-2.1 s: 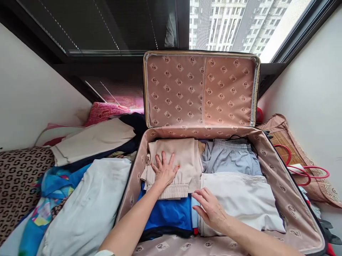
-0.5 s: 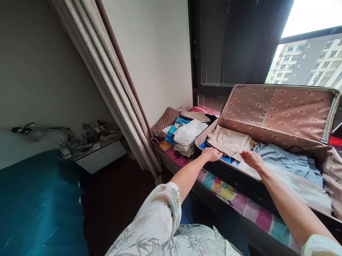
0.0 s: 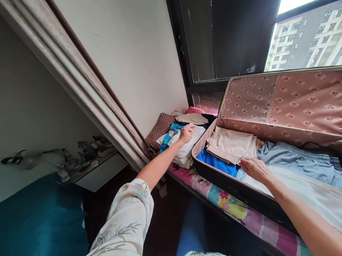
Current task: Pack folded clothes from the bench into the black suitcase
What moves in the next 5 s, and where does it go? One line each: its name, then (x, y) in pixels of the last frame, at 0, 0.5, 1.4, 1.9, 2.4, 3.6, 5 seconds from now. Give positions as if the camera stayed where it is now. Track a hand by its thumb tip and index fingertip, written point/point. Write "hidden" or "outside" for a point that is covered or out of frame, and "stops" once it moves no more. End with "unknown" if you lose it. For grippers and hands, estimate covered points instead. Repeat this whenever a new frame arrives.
beige drawstring shorts: (191, 119) (191, 119) (184, 112) (201, 140) (249, 131) (296, 132) (228, 159)
left hand: (194, 131)/(196, 128) (181, 122)/(183, 120) (179, 90)/(179, 92) (181, 94)/(179, 100) (209, 104)/(210, 108) (250, 104)/(251, 108) (208, 159)/(209, 157)
right hand: (240, 163)/(243, 168) (240, 166)/(242, 172) (230, 158)/(233, 148) (242, 149)/(236, 142) (297, 126)/(294, 125) outside (248, 183)/(240, 172)

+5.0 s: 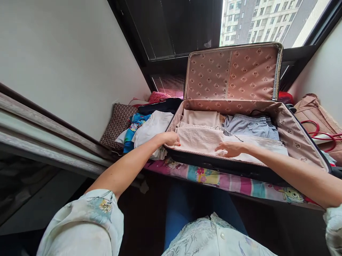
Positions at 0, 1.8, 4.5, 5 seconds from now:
beige drawstring shorts: (199, 139) (198, 131) (196, 135) (196, 135)
small red garment: (331, 199) (331, 199) outside (217, 188)
left hand: (181, 145)/(181, 142) (178, 122)/(180, 124) (269, 158)/(258, 132) (220, 165)/(229, 176)
right hand: (217, 156)/(211, 147) (217, 135)/(216, 137) outside (229, 180)/(226, 169)

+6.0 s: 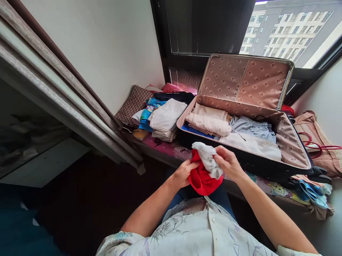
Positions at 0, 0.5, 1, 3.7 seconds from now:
small red garment: (204, 178) (192, 171) (201, 178) (195, 137)
small white garment: (209, 158) (226, 156) (224, 139) (198, 137)
left hand: (202, 163)/(204, 159) (189, 164)/(191, 161) (196, 169)/(199, 169) (186, 136)/(185, 137)
right hand: (211, 156)/(211, 155) (231, 149)/(227, 148) (236, 123)/(230, 123) (212, 147)/(202, 140)

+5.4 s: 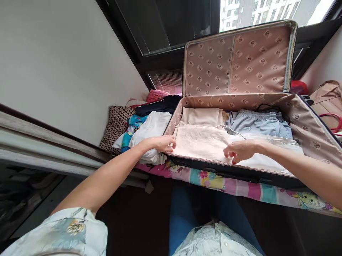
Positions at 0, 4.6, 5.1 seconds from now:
navy garment with red and white stripe: (155, 107) (145, 85) (210, 133)
left hand: (172, 150)/(174, 149) (132, 65)/(129, 65) (236, 146)/(238, 142)
right hand: (233, 160)/(227, 159) (229, 172)/(226, 163) (218, 124)/(227, 123)

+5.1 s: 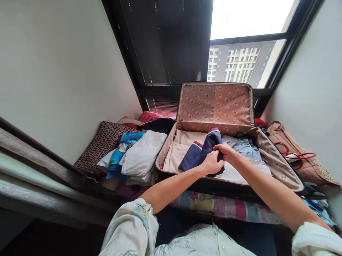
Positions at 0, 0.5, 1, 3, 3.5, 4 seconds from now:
navy garment with red and white stripe: (202, 151) (223, 126) (236, 146) (241, 149) stops
navy track pants with red stripe: (159, 125) (159, 125) (159, 125) (160, 124) (163, 114) (156, 123)
left hand: (223, 163)/(224, 159) (195, 157)/(194, 154) (197, 162)/(195, 163) (167, 133)/(162, 129) (154, 110)/(151, 109) (152, 112)/(148, 112)
right hand: (209, 144)/(216, 144) (242, 120)/(236, 124) (247, 142)/(251, 140) (235, 147)/(239, 141) stops

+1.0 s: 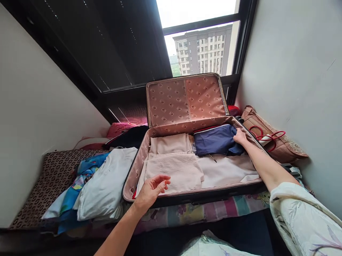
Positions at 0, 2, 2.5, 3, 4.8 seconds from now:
navy track pants with red stripe: (129, 137) (133, 135) (131, 124) (121, 138) (175, 173)
left hand: (170, 181)/(170, 179) (143, 144)/(136, 140) (116, 123)/(113, 122) (109, 128)/(104, 128) (156, 174)/(154, 163)
right hand: (225, 135)/(229, 131) (216, 141)/(220, 133) (215, 141)/(219, 133) (215, 140)/(220, 134) (197, 160)/(195, 153)

